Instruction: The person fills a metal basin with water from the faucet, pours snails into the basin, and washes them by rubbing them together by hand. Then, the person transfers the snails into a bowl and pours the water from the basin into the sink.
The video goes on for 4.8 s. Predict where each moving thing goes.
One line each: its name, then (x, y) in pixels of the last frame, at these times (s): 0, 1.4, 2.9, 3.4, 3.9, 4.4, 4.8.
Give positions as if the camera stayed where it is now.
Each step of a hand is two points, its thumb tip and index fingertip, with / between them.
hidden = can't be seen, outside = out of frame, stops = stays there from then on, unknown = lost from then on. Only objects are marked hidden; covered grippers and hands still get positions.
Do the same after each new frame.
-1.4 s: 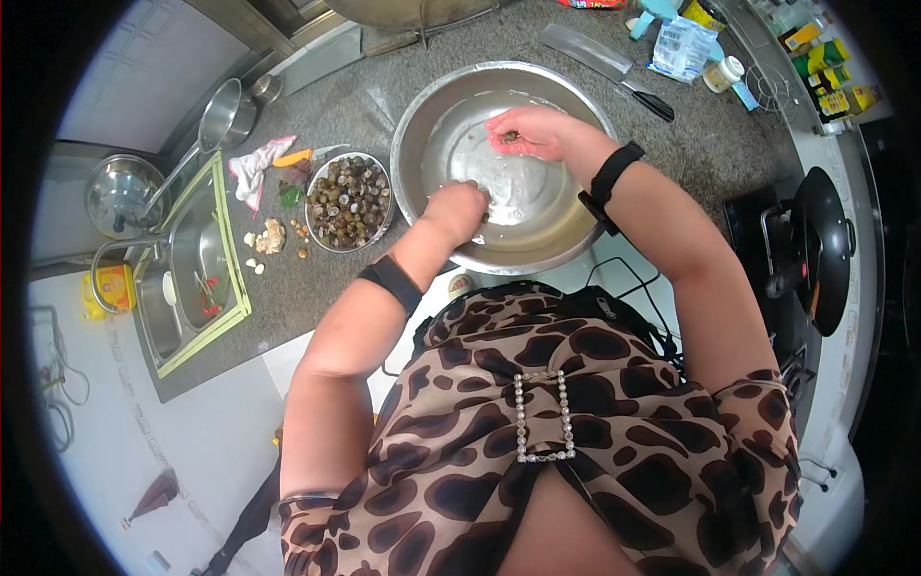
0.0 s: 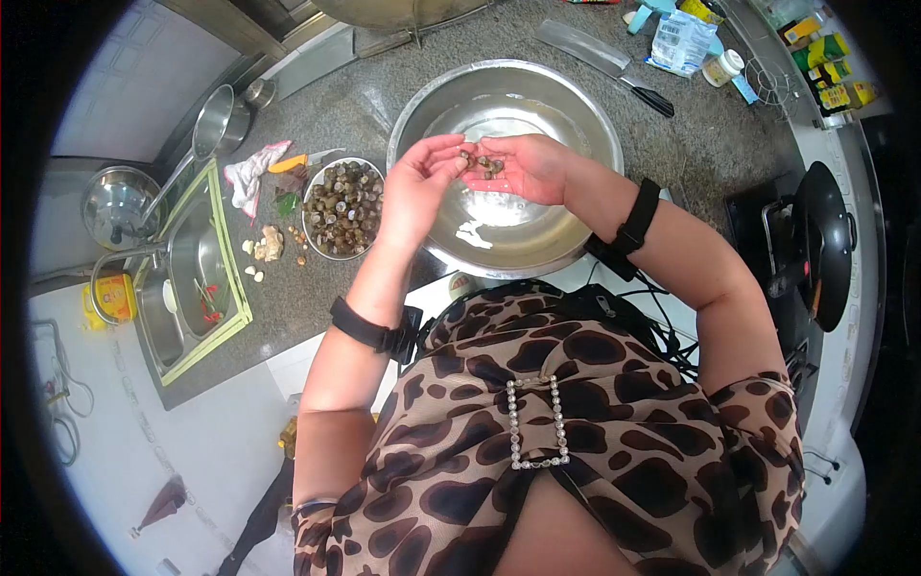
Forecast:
left hand: (463, 162)/(462, 143) (407, 158)/(411, 148) (408, 163)/(416, 156) (414, 163)/(420, 154) (424, 189)/(431, 179) (289, 226)/(288, 215) (394, 200)/(393, 186)
right hand: (483, 139)/(465, 153) (482, 113)/(482, 112) (477, 134)/(478, 134) (490, 138)/(485, 139) (402, 145)/(399, 142) (310, 179)/(306, 183) (381, 133)/(373, 128)

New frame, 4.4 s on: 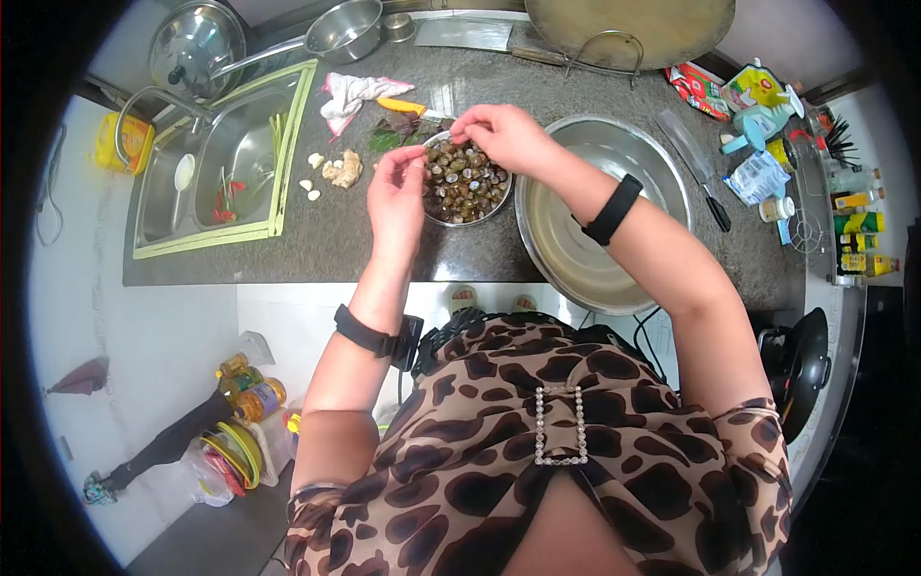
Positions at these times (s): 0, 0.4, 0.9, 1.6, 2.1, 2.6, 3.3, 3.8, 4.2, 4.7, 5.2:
large metal basin: (603, 213) (603, 213) (599, 212) (609, 250) (499, 369) (274, 402) (140, 280) (133, 217) (136, 202) (117, 200) (161, 218)
left hand: (421, 161)/(424, 151) (552, 196)/(560, 186) (549, 242)/(555, 234) (558, 312)/(561, 308) (463, 454)/(475, 435) (295, 478)/(297, 459) (139, 326)/(145, 313) (125, 255)/(127, 246) (128, 240)/(122, 232) (117, 249)/(104, 242) (137, 265)/(146, 259)
right hand: (463, 132)/(453, 133) (553, 135)/(546, 126) (683, 227)/(692, 215) (680, 283)/(677, 281) (598, 379)/(594, 374) (307, 370)/(306, 366) (157, 234)/(165, 225) (163, 198)/(166, 198) (173, 186)/(176, 186) (169, 152)/(175, 148) (172, 129)/(179, 128)

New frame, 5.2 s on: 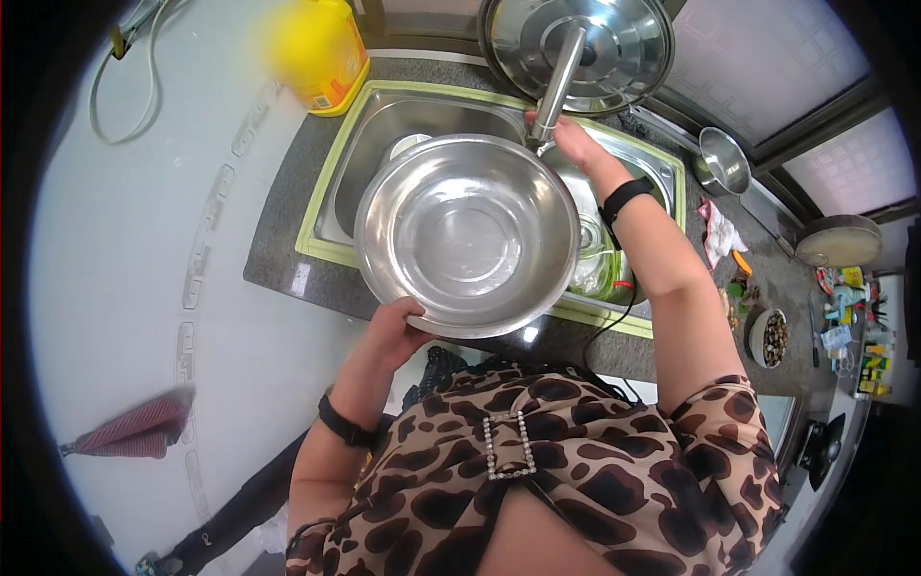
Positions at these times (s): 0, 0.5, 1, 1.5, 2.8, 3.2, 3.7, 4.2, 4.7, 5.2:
large metal basin: (468, 236) (481, 260) (484, 267) (520, 237) (560, 269) (546, 268) (574, 271) (673, 255) (660, 257) (798, 300)
left hand: (419, 305)/(431, 296) (427, 313)/(447, 301) (430, 310)/(452, 302) (439, 238)/(443, 225) (536, 141)/(538, 146) (537, 137)/(539, 142) (530, 140)/(534, 139) (558, 251)/(561, 246) (585, 306)/(589, 306) (670, 348)/(669, 343)
right hand: (539, 117)/(527, 117) (525, 194)/(519, 206) (540, 211)/(538, 205) (591, 291)/(585, 283) (611, 336)/(605, 323) (595, 335)/(590, 320) (614, 345)/(610, 332) (682, 317)/(703, 299) (668, 318)/(702, 289) (767, 375)/(802, 367)

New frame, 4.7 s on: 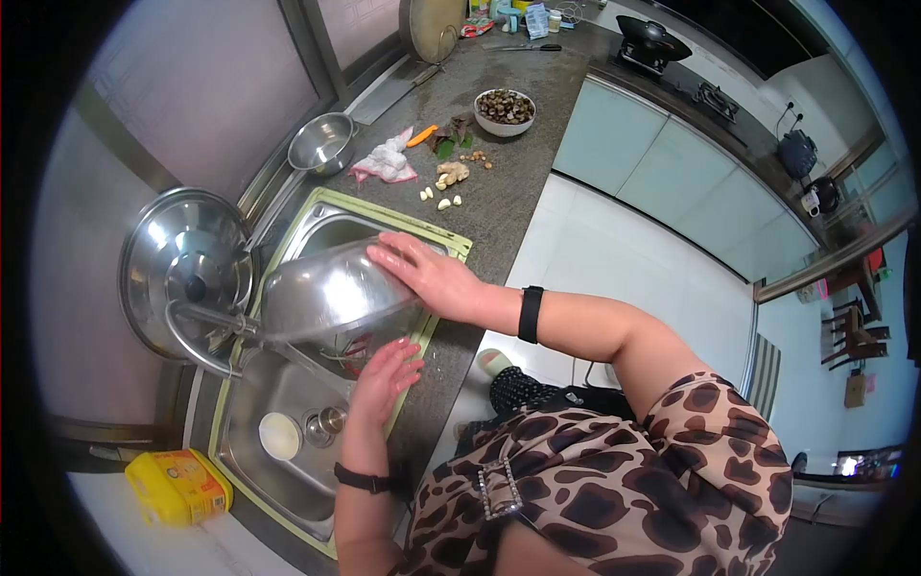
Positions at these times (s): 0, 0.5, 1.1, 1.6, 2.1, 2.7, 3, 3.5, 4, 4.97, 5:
large metal basin: (340, 291) (419, 108) (549, 58) (520, 63) stops
white bowl of snails: (504, 111) (504, 111) (504, 111) (504, 111) (514, 118) (420, 198) (352, 297) (294, 386) (266, 441) (250, 447) (250, 447)
left hand: (398, 352)/(405, 341) (457, 265)/(457, 259) (512, 134)/(496, 142) (512, 126)/(499, 123) (530, 133)/(519, 132) (404, 239)/(359, 250) (327, 291)/(281, 298) (263, 384)/(244, 389) (237, 450)/(227, 447) (230, 463)/(221, 460) (230, 463)/(221, 459)
right hand: (410, 279)/(375, 248) (509, 144)/(507, 96) (572, 83)/(566, 88) (546, 80)/(540, 88) (537, 91)/(521, 111) (439, 150)/(415, 185) (358, 251)/(343, 290) (287, 354)/(283, 360) (253, 430)/(252, 405) (238, 449)/(228, 417) (238, 449)/(228, 417)

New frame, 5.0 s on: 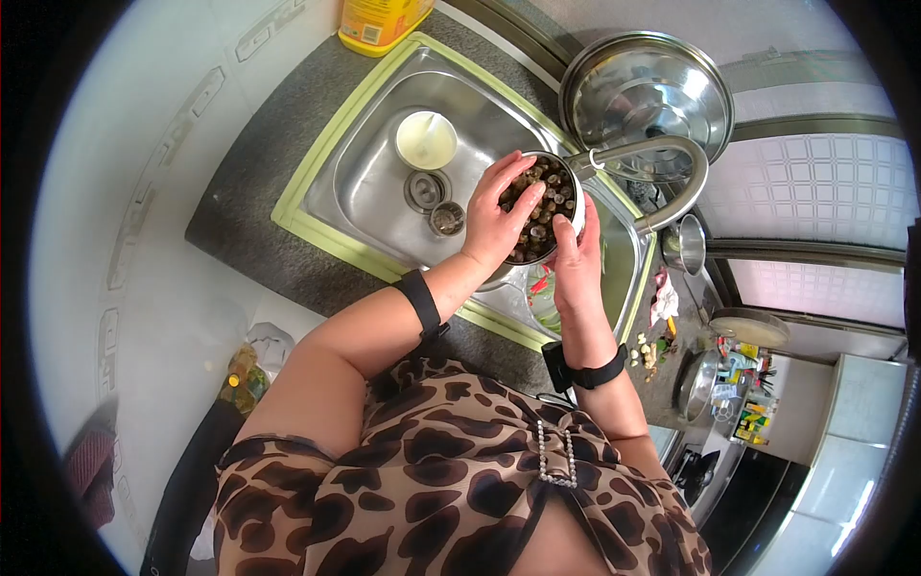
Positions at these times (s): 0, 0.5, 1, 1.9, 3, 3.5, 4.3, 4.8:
white bowl of snails: (534, 207) (533, 210) (531, 212) (529, 210) (533, 206) (532, 208) (541, 257) (628, 383)

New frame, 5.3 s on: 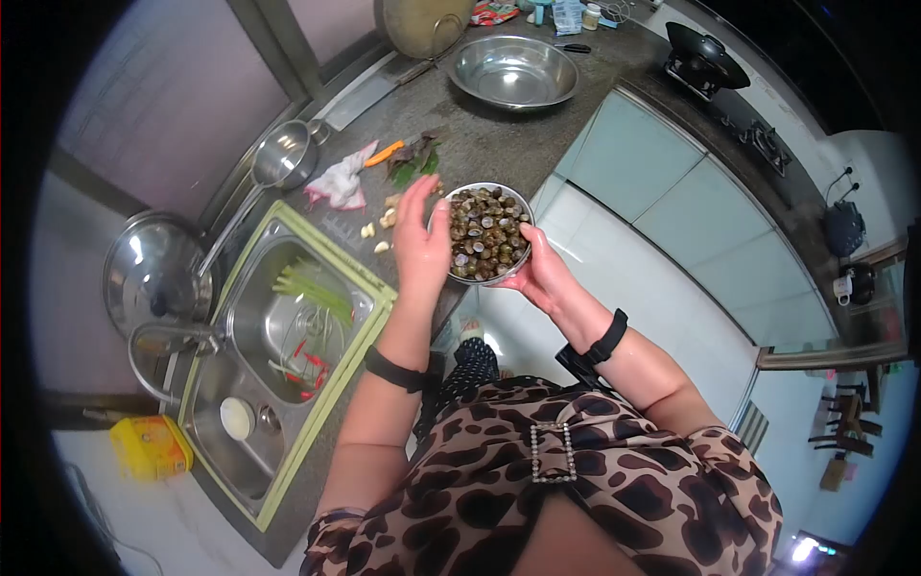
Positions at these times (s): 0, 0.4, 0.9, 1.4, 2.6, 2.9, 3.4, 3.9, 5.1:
large metal basin: (512, 73) (512, 73) (512, 73) (526, 64) (518, 55) (493, 55) (446, 135) (313, 305) outside
white bowl of snails: (485, 233) (500, 147) (509, 106) (516, 101) (389, 87) (389, 85) (405, 97) (433, 119) hidden
left hand: (442, 204)/(433, 180) (458, 174)/(458, 170) (488, 162)/(466, 144) (508, 151)/(476, 143) (398, 117)/(369, 130) (393, 118)/(368, 137) (471, 223)/(466, 209) (542, 475)/(521, 452) outside
right hand: (523, 226)/(496, 226) (538, 153)/(517, 159) (523, 118)/(504, 124) (560, 89)/(549, 95) (577, 74)/(573, 82) (563, 66)/(557, 75) (523, 111)/(513, 124) (402, 228)/(392, 238) (320, 563)/(327, 558)

